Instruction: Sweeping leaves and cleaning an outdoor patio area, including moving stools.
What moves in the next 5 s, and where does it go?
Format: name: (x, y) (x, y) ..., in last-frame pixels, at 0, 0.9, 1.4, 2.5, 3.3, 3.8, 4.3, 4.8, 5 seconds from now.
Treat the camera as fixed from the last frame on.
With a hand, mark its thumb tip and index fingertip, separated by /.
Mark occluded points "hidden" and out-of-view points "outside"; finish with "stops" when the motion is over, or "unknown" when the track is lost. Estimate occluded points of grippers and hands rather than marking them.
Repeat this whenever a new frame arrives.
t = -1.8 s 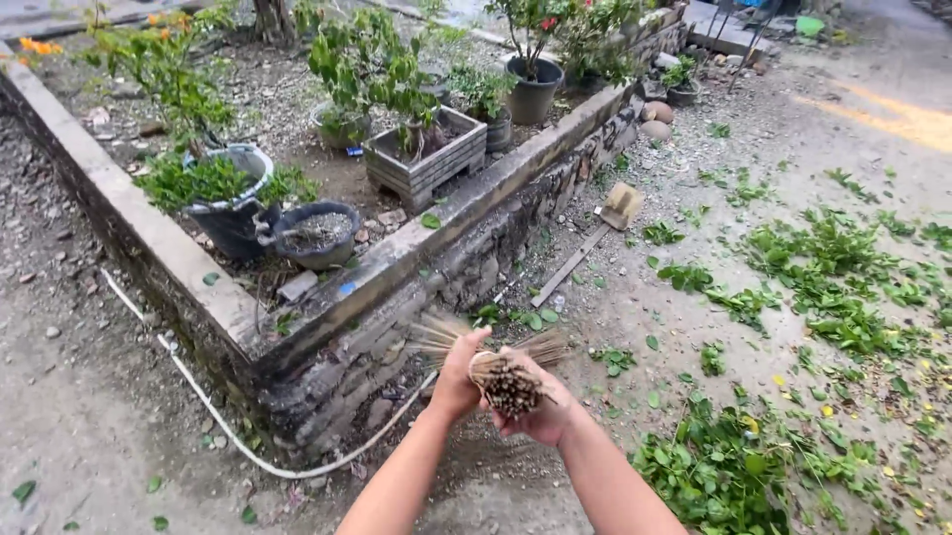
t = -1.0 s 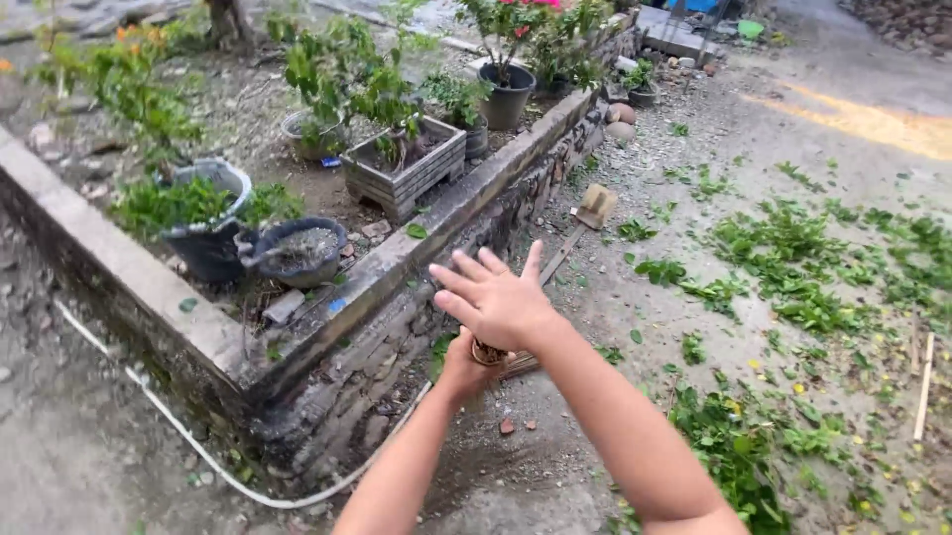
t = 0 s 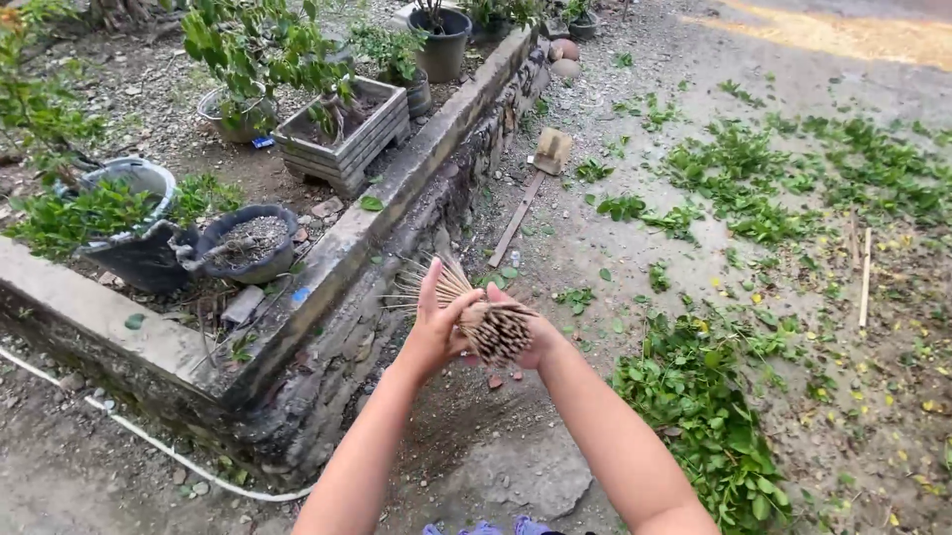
light tan stick broom: (476, 315) (471, 249) (501, 236) (493, 218) (620, 230) (758, 271) (696, 266) (602, 244) (539, 261)
left hand: (481, 338)/(478, 291) (469, 228)/(460, 203) (472, 214)/(462, 189) (479, 195)/(470, 170) (581, 170)/(581, 141) (625, 181)/(632, 154) (604, 180)/(609, 153) (569, 217)/(563, 192) (548, 213)/(541, 190)
right hand: (494, 282)/(456, 308) (494, 286)/(489, 289) (508, 271)/(500, 272) (502, 240)/(496, 243) (629, 266)/(625, 266) (709, 287)/(725, 284) (700, 295)/(693, 301) (597, 262)/(587, 264) (569, 285)/(560, 288)

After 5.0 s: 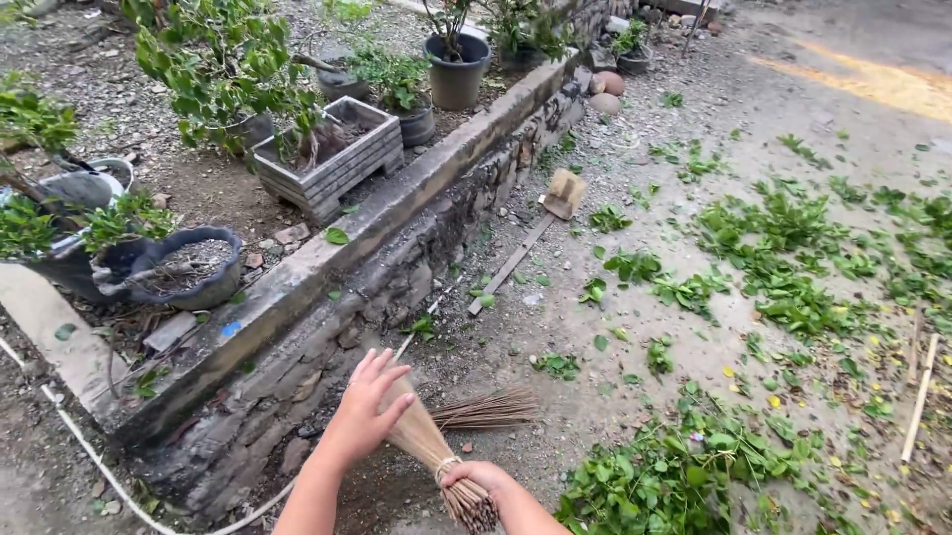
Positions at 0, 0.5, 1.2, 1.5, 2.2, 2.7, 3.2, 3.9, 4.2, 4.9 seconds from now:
light tan stick broom: (421, 441) (596, 368) (408, 326) (311, 323) (402, 351) (384, 360) (528, 362) (541, 325) (494, 363) (267, 425)
left hand: (410, 400)/(407, 369) (401, 379)/(396, 350) (328, 346)/(326, 319) (253, 340)/(252, 314) (229, 324)/(232, 297) (280, 341)/(288, 314) (402, 303)/(410, 277) (444, 273)/(447, 247) (401, 333)/(402, 304) (121, 473)/(109, 438)
right hand: (453, 475)/(445, 477) (587, 373)/(584, 381) (399, 396)/(396, 384) (333, 382)/(333, 366) (375, 380)/(377, 384) (377, 403)/(381, 394) (499, 392)/(517, 387) (524, 361)/(543, 350) (506, 381)/(500, 387) (289, 408)/(262, 436)

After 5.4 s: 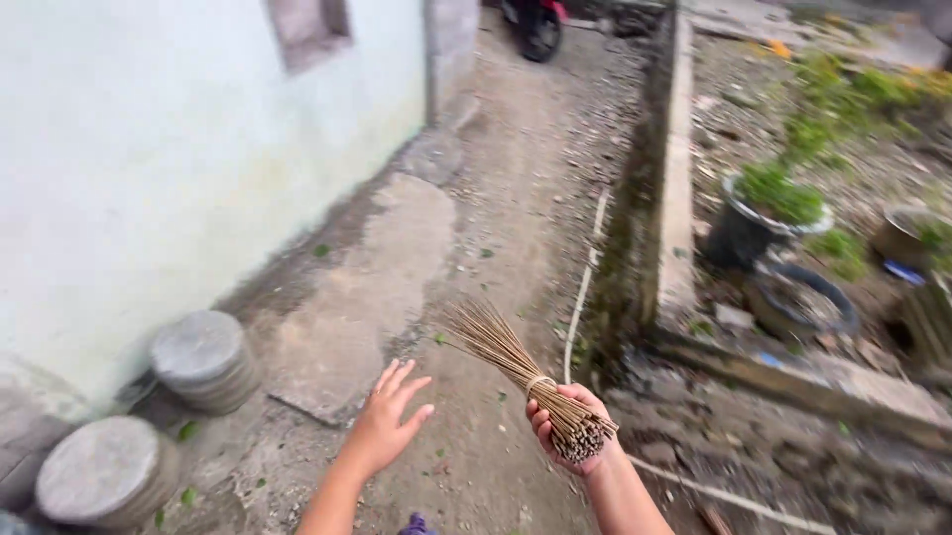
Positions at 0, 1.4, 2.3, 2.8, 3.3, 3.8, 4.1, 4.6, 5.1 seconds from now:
light tan stick broom: (525, 374) (281, 249) (357, 288) (391, 282) (437, 337) (447, 319) (457, 262) (443, 208) (454, 198)
left hand: (432, 412)/(428, 383) (195, 257)/(200, 246) (265, 230)/(276, 220) (298, 227)/(314, 217) (309, 239)/(324, 233) (307, 236)/(323, 227) (326, 224)/(339, 215) (360, 235)/(368, 226) (383, 187)/(389, 181)
right hand: (562, 389)/(533, 393) (268, 246)/(265, 252) (352, 292)/(348, 296) (376, 282)/(380, 286) (410, 299)/(419, 329) (454, 321)/(454, 322) (427, 244)/(443, 266) (449, 201)/(443, 204) (454, 195)/(451, 199)

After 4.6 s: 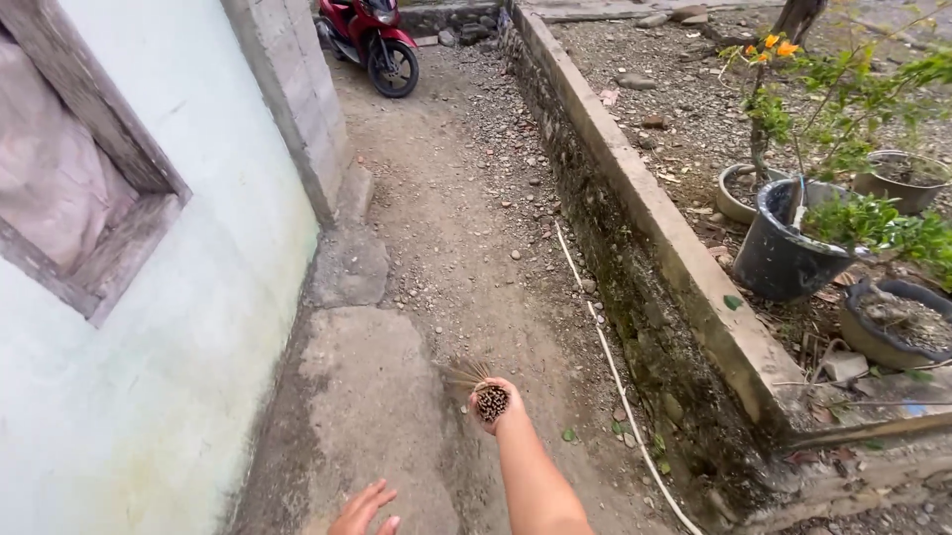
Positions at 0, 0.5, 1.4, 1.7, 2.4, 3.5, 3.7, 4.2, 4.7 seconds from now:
light tan stick broom: (482, 391) (494, 374) (620, 425) (576, 390) (559, 472) outside outside outside outside
left hand: (397, 513)/(395, 482) (422, 447)/(420, 423) (515, 391)/(519, 370) (520, 387)/(525, 365) (520, 440)/(532, 415) outside outside outside outside
right hand: (484, 377)/(478, 384) (492, 369)/(490, 376) (579, 388)/(581, 400) (573, 387)/(570, 392) (547, 479)/(546, 482) outside outside outside outside

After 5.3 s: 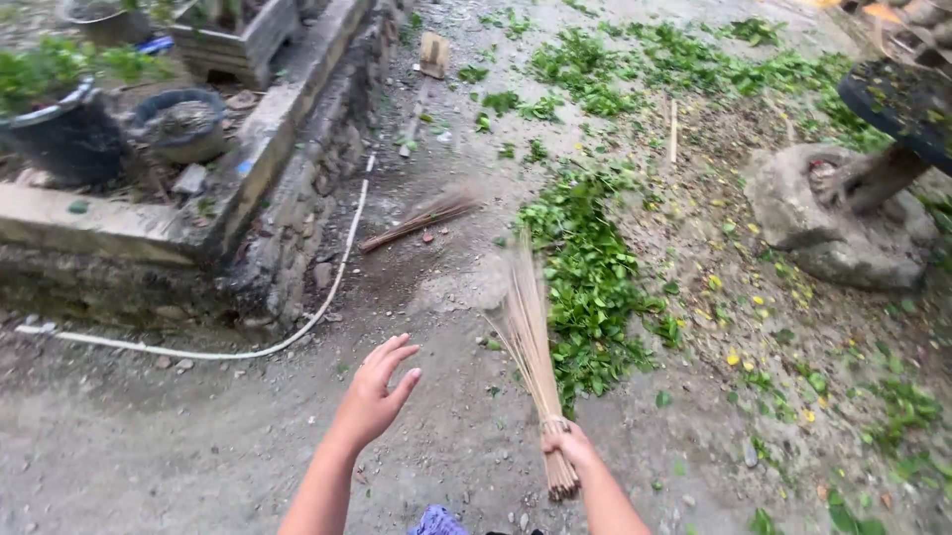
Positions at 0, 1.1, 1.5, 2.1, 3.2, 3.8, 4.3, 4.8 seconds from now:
light tan stick broom: (538, 372) (609, 358) (614, 270) (740, 283) (702, 179) (678, 133) (643, 187) (608, 183)
left hand: (419, 373)/(416, 347) (483, 296)/(488, 280) (561, 241)/(559, 228) (663, 190)/(659, 178) (678, 131)/(674, 125) (658, 129)/(647, 122) (635, 161)/(622, 154) (599, 172)/(587, 165)
right hand: (544, 441)/(544, 424) (585, 368)/(585, 370) (608, 268)/(605, 272) (715, 284)/(711, 290) (701, 181)/(695, 187) (687, 147)/(680, 156) (664, 188)/(664, 192) (628, 196)/(620, 198)

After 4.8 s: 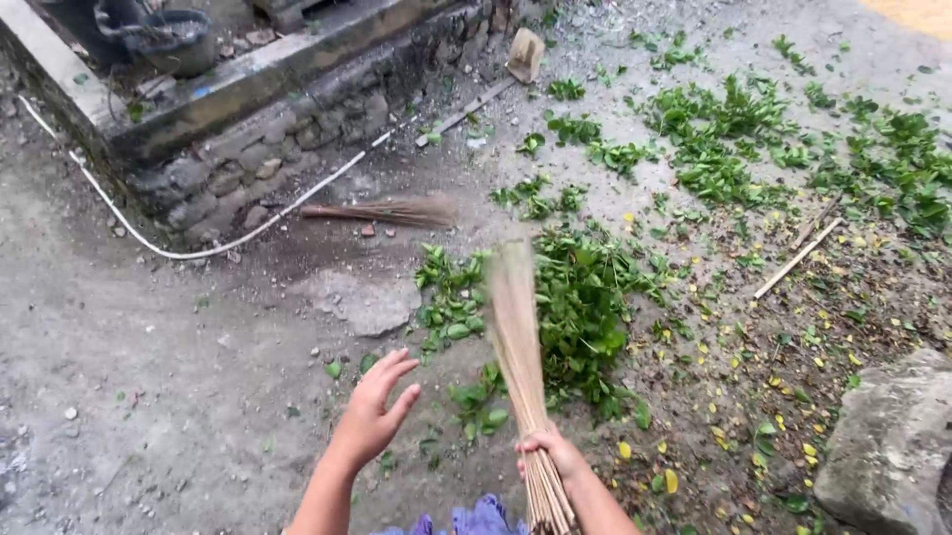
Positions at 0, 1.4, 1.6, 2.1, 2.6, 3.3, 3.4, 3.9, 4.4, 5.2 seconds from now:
light tan stick broom: (524, 389) (541, 441) (664, 372) (473, 368) (471, 371) (477, 362) (483, 377) (678, 370) (647, 430) (484, 379)
left hand: (415, 390)/(413, 362) (448, 369)/(442, 340) (455, 373)/(451, 344) (408, 372)/(404, 343) (348, 396)/(344, 367) (427, 391)/(425, 364) (434, 384)/(433, 357) (488, 336)/(490, 311) (519, 330)/(524, 304) (426, 380)/(426, 353)
right hand: (527, 439)/(533, 424) (573, 465)/(574, 471) (654, 407)/(664, 405) (479, 421)/(465, 425) (500, 397)/(500, 404) (481, 398)/(473, 391) (502, 411)/(491, 416) (644, 415)/(671, 395) (648, 463)/(645, 466) (479, 400)/(475, 408)

